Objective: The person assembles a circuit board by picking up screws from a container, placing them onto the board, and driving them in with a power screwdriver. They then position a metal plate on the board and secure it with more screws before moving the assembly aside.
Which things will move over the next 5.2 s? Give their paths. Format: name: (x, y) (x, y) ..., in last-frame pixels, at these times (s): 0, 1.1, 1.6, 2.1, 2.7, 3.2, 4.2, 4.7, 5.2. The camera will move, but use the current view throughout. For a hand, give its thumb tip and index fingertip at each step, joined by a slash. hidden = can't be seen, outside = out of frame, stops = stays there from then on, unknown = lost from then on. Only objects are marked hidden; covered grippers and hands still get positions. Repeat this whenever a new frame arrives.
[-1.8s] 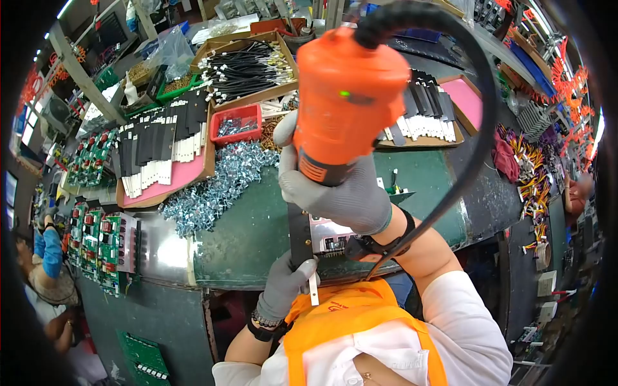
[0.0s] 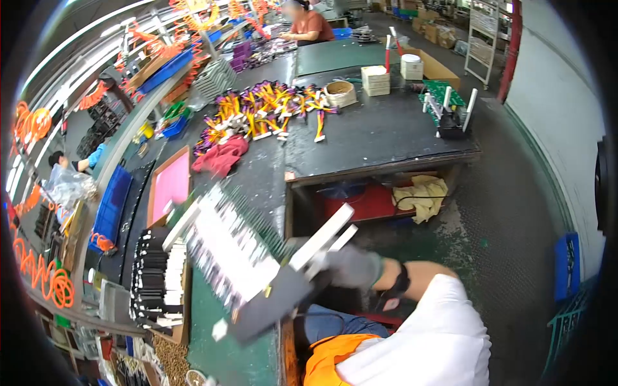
circuit board with metal heatsink: hidden hidden hidden hidden outside outside outside (248, 376) (248, 376)

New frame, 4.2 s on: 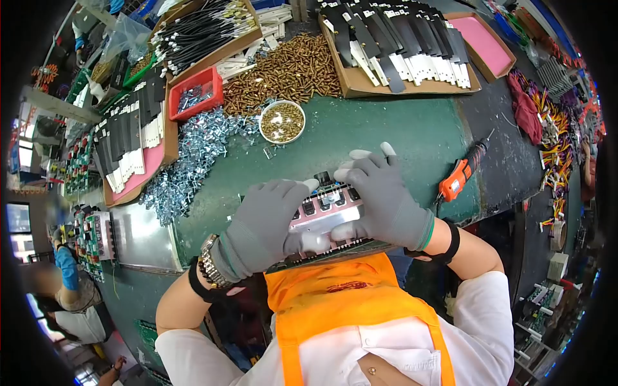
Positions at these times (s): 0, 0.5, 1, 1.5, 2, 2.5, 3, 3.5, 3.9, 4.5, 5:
orange power screwdriver: (460, 176) (460, 176) (459, 176) (558, 259) (540, 350) (549, 329) (551, 336) (540, 330) hidden (570, 213) (561, 169)
circuit board with metal heatsink: (323, 217) (336, 205) (336, 205) (336, 205) (336, 205) (336, 205) (336, 205) (336, 205) (336, 205) (336, 205) (341, 211)
silver screw with clip: hidden hidden hidden hidden hidden hidden (344, 230) (342, 227) (344, 210) (360, 193) hidden
left hand: (325, 245)/(311, 184) (235, 206)/(214, 172) (203, 185)/(198, 181) (243, 200)/(255, 193) (316, 221)/(327, 207) (321, 223)/(328, 211) (339, 241)/(352, 217) (335, 229)/(338, 219) (339, 218)/(339, 205) (356, 219)/(363, 193) (359, 258)/(355, 191)
right hand: (335, 233)/(340, 176) (408, 185)/(408, 149) (466, 173)/(464, 160) (560, 267)/(587, 174) unknown

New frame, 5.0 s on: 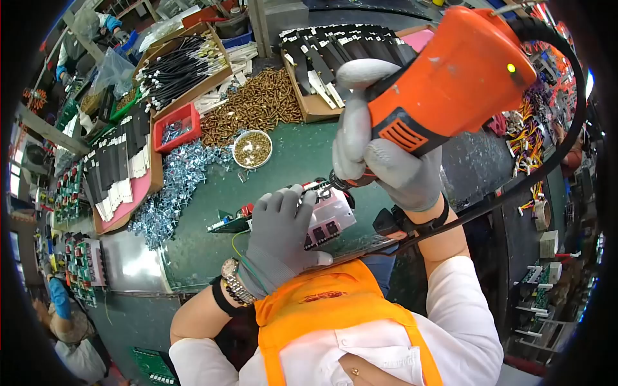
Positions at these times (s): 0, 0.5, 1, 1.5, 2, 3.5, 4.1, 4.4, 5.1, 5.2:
orange power screwdriver: (425, 108) (390, 108) (383, 115) (368, 136) (342, 211) (309, 136) (268, 142) (175, 153) (172, 184) (192, 187)
circuit board with metal heatsink: (309, 220) (306, 218) (300, 214) (238, 229) (238, 229) (269, 232) stops
left hand: (326, 256)/(313, 195) (324, 252)/(310, 198) (325, 252)/(308, 206) (192, 196)/(188, 179) (195, 172)/(196, 169) (279, 269)/(255, 217) (284, 268)/(255, 219) (281, 269)/(255, 218) (279, 265)/(255, 219) (276, 265)/(253, 221)
right hand: (357, 152)/(345, 73) (331, 164)/(321, 76) (316, 171)/(314, 82) (328, 171)/(330, 90) (367, 293)/(383, 76) (247, 180)/(260, 90) (223, 193)/(230, 98) (174, 220)/(173, 111) (195, 237)/(157, 169) (197, 230)/(185, 157)

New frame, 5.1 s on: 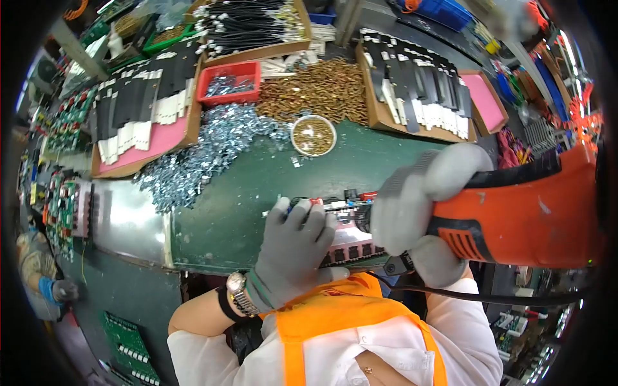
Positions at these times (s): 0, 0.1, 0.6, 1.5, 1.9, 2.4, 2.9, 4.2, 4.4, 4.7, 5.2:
orange power screwdriver: (483, 214) (470, 215) (489, 223) (502, 354) (501, 353) (494, 311) (472, 339) (450, 339) (467, 328) (506, 339) (506, 343)
circuit board with metal heatsink: (343, 232) (347, 234) (357, 236) (357, 236) (357, 236) (357, 236) (349, 230) (346, 219) stops
silver screw with clip: hidden hidden hidden hidden hidden hidden hidden hidden hidden (229, 194) (333, 270)
left hand: (341, 271)/(331, 218) (339, 270)/(328, 220) (221, 170)/(224, 169) (317, 282)/(328, 269) (322, 278)/(325, 264) (332, 283)/(332, 256) (339, 283)/(340, 267) (206, 186)/(202, 180) (209, 182)/(205, 177) (230, 203)/(232, 189) (327, 275)/(331, 263)
right hand: (454, 266)/(443, 178) (435, 256)/(436, 167) (419, 242)/(447, 150) (483, 383)/(543, 342) (485, 379)/(545, 322) (476, 360)/(536, 304) (418, 368)/(471, 320) (390, 357)/(416, 298) (417, 354)/(450, 286) (500, 360)/(563, 290) (505, 369)/(557, 313)

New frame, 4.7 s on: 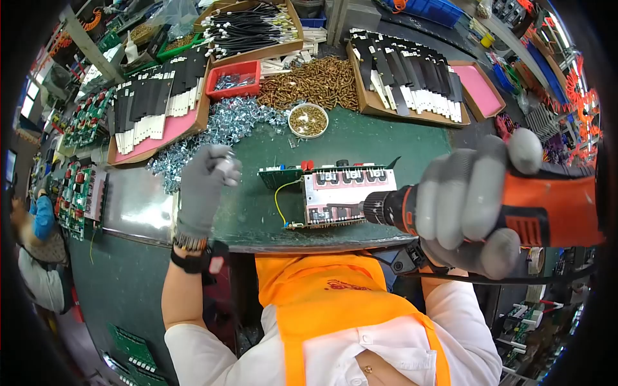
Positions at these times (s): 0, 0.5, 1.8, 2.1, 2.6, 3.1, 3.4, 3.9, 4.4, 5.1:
orange power screwdriver: (488, 210) (498, 232) (498, 191) (498, 190) (486, 197) (459, 202) (459, 201) (511, 189) (520, 235) (522, 196)
silver screw with clip: (229, 157) (318, 219) hidden hidden hidden hidden hidden hidden hidden hidden
silver screw with clip: hidden hidden hidden hidden hidden hidden hidden hidden (353, 220) (373, 212)
left hand: (229, 164)/(232, 154) (312, 223)/(317, 214) (350, 235)/(350, 208) (347, 243)/(358, 224) (350, 237)/(355, 222) (350, 236)/(354, 222) (264, 196)/(267, 185) (254, 182)/(258, 178) (347, 223)/(352, 215) (380, 232)/(380, 210)
right hand: (497, 252)/(528, 126) (514, 277)/(551, 180) (463, 215)/(465, 124) (449, 224)/(453, 142) (450, 248)/(465, 134) (406, 247)/(424, 180) (420, 257)/(436, 173) (510, 264)/(538, 162) (536, 272)/(562, 200) (501, 213)/(508, 134)

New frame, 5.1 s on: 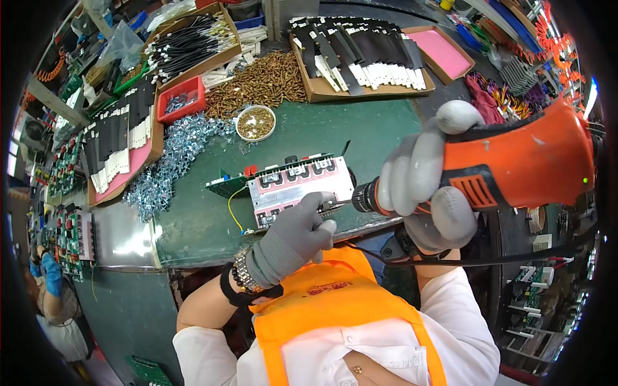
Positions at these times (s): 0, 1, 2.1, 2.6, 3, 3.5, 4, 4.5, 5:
orange power screwdriver: (475, 172) (414, 168) (421, 181) (475, 133) (459, 87) (473, 50) (472, 54) (452, 56) (464, 76)
brass screw: hidden hidden hidden hidden hidden hidden (288, 88) (270, 60) (300, 73)
left hand: (331, 228)/(332, 204) (333, 230)/(334, 212) (307, 230)/(314, 211) (279, 96)/(281, 93) (285, 92)/(287, 89) (279, 69)/(284, 68) (276, 85)/(285, 86) (265, 84)/(275, 80) (217, 80)/(216, 82)
right hand: (439, 204)/(441, 88) (371, 245)/(377, 136) (355, 235)/(362, 156) (449, 216)/(452, 98) (449, 133)/(436, 58) (503, 65)/(497, 12) (522, 78)/(517, 11) (508, 63)/(495, 10) (495, 84)/(496, 39)

